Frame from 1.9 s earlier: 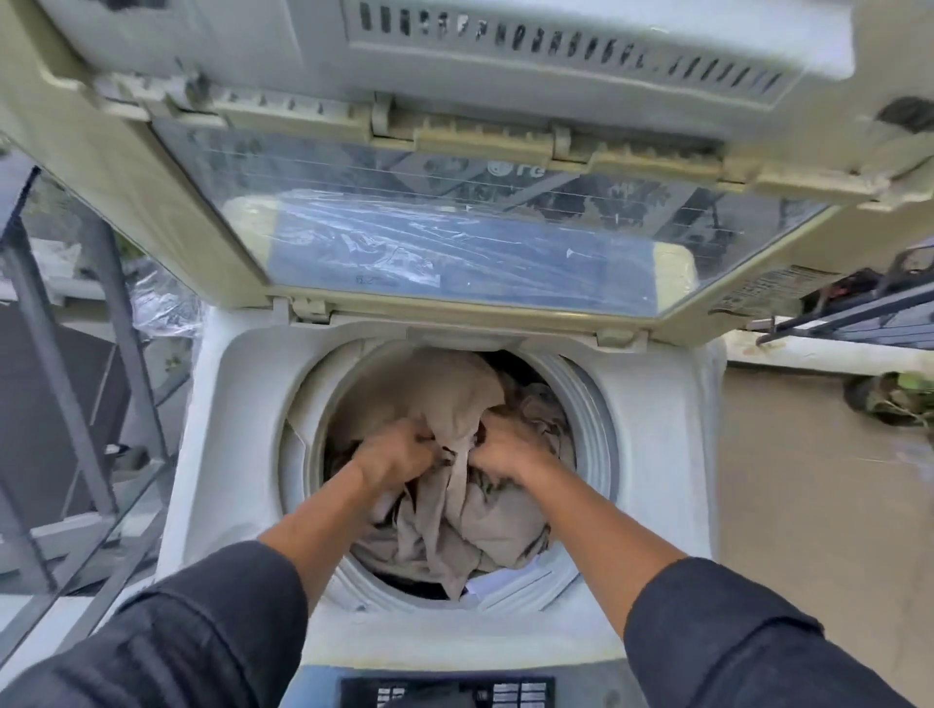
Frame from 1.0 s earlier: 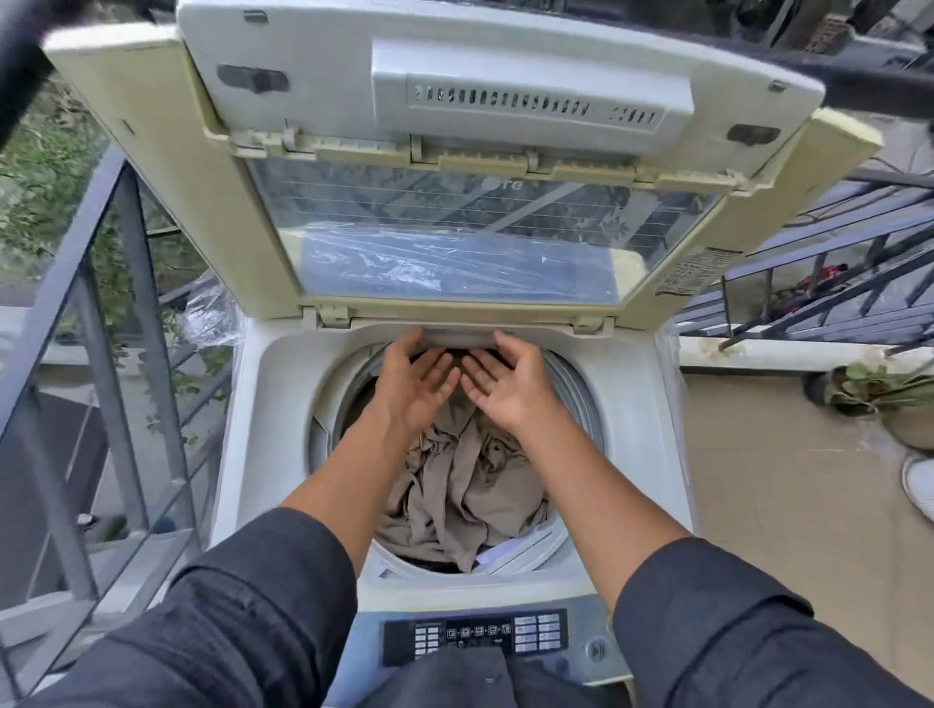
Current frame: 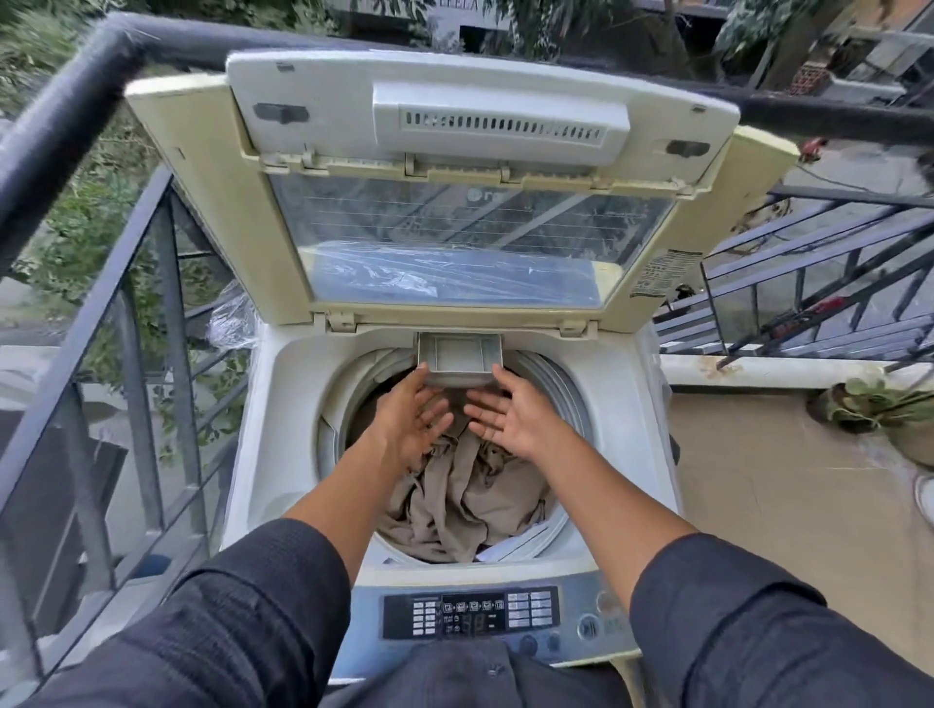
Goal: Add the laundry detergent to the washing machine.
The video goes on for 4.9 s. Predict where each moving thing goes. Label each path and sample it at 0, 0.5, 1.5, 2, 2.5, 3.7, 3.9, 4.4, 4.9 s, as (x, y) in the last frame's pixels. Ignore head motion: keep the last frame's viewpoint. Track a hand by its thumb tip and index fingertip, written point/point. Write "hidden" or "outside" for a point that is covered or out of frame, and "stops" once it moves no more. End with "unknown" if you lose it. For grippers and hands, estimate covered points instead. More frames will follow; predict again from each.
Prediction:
grey detergent drawer: (460, 359) (481, 355) stops
translucent plastic detergent tub: hidden hidden outside outside outside outside (853, 448) (541, 413) (446, 430)
left hand: (434, 368)/(442, 380) (455, 411)/(462, 416) outside/(898, 615) outside outside (918, 509)/(910, 468) (825, 457)/(779, 424) (502, 452)/(487, 406) (416, 455)/(398, 400)
right hand: (490, 369)/(481, 379) (542, 400)/(532, 404) outside outside outside outside (931, 481)/outside (621, 408)/(635, 424) (468, 445)/(440, 422)

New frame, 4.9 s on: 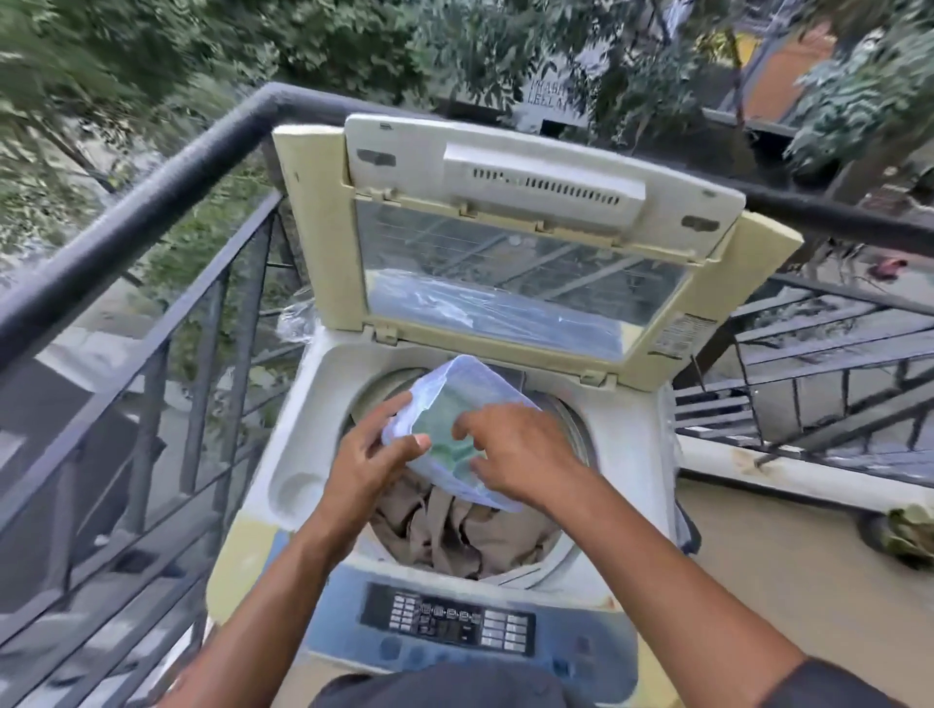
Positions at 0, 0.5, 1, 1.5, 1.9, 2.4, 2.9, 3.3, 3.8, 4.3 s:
translucent plastic detergent tub: (455, 426) (452, 418) (443, 416) (432, 416) (425, 414) (422, 409) (425, 410) (416, 410) (419, 413) (416, 421)
small green scoop: (458, 457) (454, 440) (450, 423) (447, 409) (438, 408) (435, 402) (436, 436) (442, 436) (456, 416) (466, 400)
left hand: (425, 435)/(420, 395) (431, 428)/(421, 385) (432, 430)/(418, 377) (417, 423)/(401, 377) (423, 420)/(395, 370) (416, 411)/(389, 365) (419, 413)/(384, 369) (404, 408)/(373, 381) (400, 407)/(372, 390) (395, 417)/(369, 402)
right hand: (474, 452)/(453, 428) (473, 433)/(465, 433) (465, 429)/(473, 424) (462, 413)/(466, 402) (469, 399)/(461, 404) (482, 413)/(469, 417) (437, 454)/(437, 455) (475, 433)/(475, 433) (491, 421)/(489, 419) (504, 401)/(504, 399)

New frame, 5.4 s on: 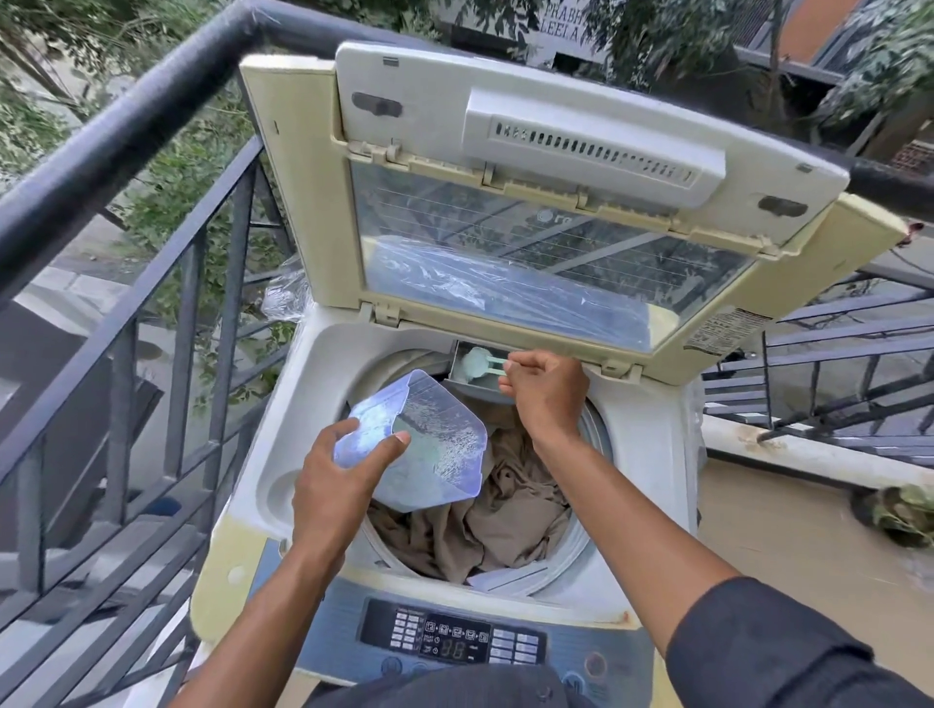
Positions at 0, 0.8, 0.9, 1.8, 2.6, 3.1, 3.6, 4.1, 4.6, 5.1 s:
translucent plastic detergent tub: (414, 441) (429, 449) (431, 450) (427, 454) (435, 447) (430, 435) (426, 438) stops
small green scoop: (483, 363) (530, 375) (534, 375) (455, 442) (441, 475) (465, 447) (466, 437) (485, 385) (482, 363) (490, 363)
left hand: (400, 436)/(365, 417) (417, 445)/(380, 421) (418, 444)/(382, 421) (400, 461)/(382, 424) (413, 466)/(392, 408) (397, 438)/(375, 410) (395, 437)/(372, 417) stops
right hand: (515, 364)/(511, 358) (550, 378)/(543, 372) (555, 382)/(546, 378) (478, 447)/(472, 442) (460, 476)/(453, 475) (506, 455)/(501, 451) (508, 441)/(501, 439) (524, 393)/(524, 392) (513, 365)/(511, 361) (517, 370)/(514, 364)

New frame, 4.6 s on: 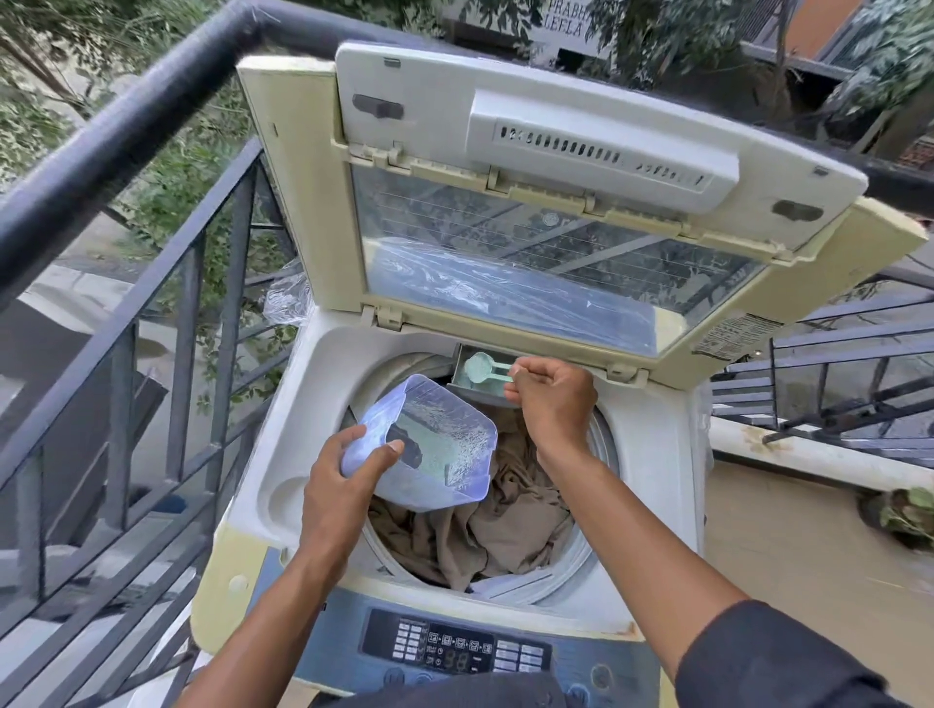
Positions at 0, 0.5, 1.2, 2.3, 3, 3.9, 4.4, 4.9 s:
translucent plastic detergent tub: (423, 444) (426, 448) (429, 454) (459, 485) (613, 535) outside outside outside
small green scoop: (487, 369) (495, 369) (525, 375) (488, 486) outside stops
left hand: (395, 444)/(370, 425) (399, 449)/(374, 430) (403, 454)/(379, 435) (431, 495)/(408, 461) (577, 561)/(551, 501) outside outside outside
right hand: (519, 370)/(516, 367) (522, 375)/(519, 370) (548, 386)/(546, 378) (523, 480)/(520, 476) (669, 562)/(701, 524) outside outside outside

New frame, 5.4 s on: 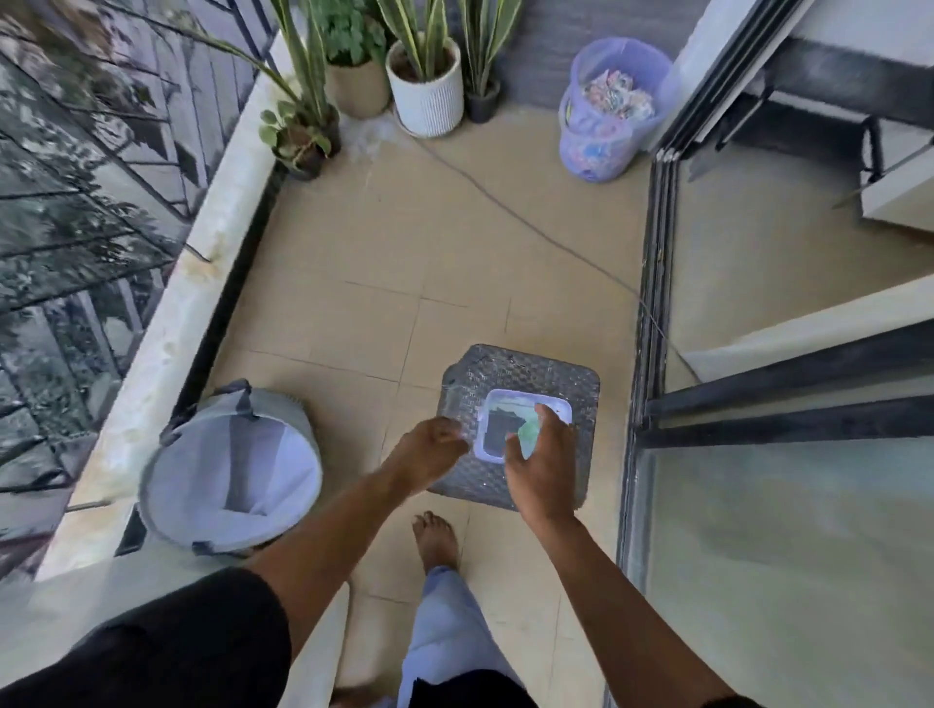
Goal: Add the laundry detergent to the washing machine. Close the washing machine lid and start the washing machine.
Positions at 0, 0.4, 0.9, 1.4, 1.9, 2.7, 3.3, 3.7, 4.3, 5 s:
left hand: (473, 448)/(465, 436) (183, 528)/(196, 502) outside outside outside outside outside outside outside unknown
right hand: (513, 439)/(540, 415) (285, 439)/(297, 403) outside outside outside outside outside outside outside unknown

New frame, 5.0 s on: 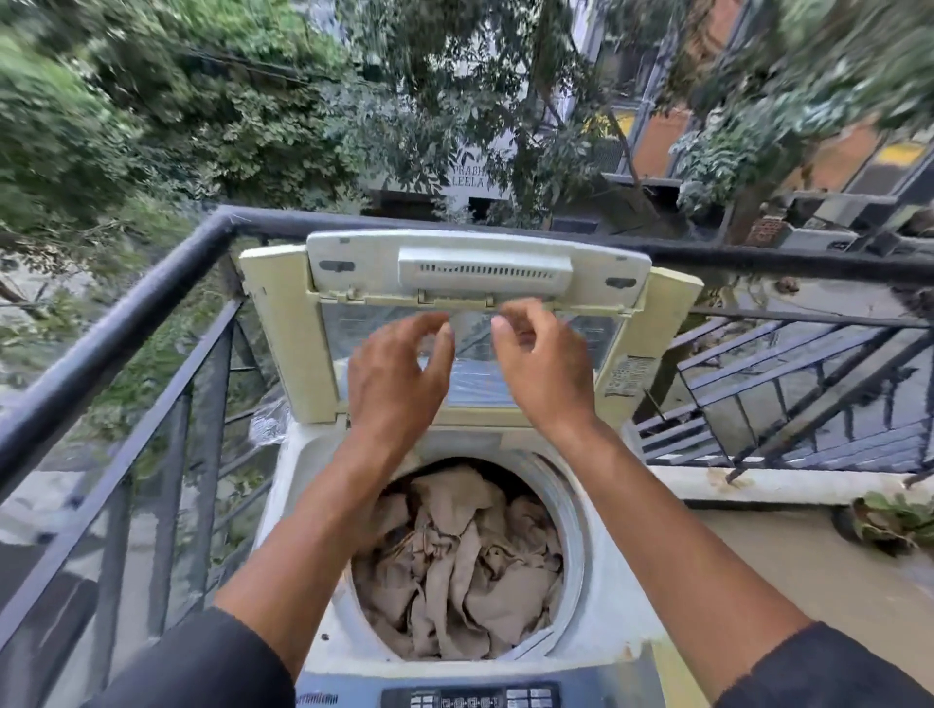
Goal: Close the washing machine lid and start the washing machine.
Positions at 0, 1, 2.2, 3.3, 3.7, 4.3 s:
folding washing machine lid: (471, 333) (472, 349) (468, 535) (461, 560) stops
left hand: (447, 328)/(447, 322) (472, 277)/(454, 283) (439, 663)/(451, 629) (471, 673)/(482, 646) (506, 666)/outside (485, 638)/outside
right hand: (499, 319)/(500, 318) (494, 278)/(517, 283) (489, 649)/(484, 637) (525, 689)/(511, 652) outside/(599, 696) outside

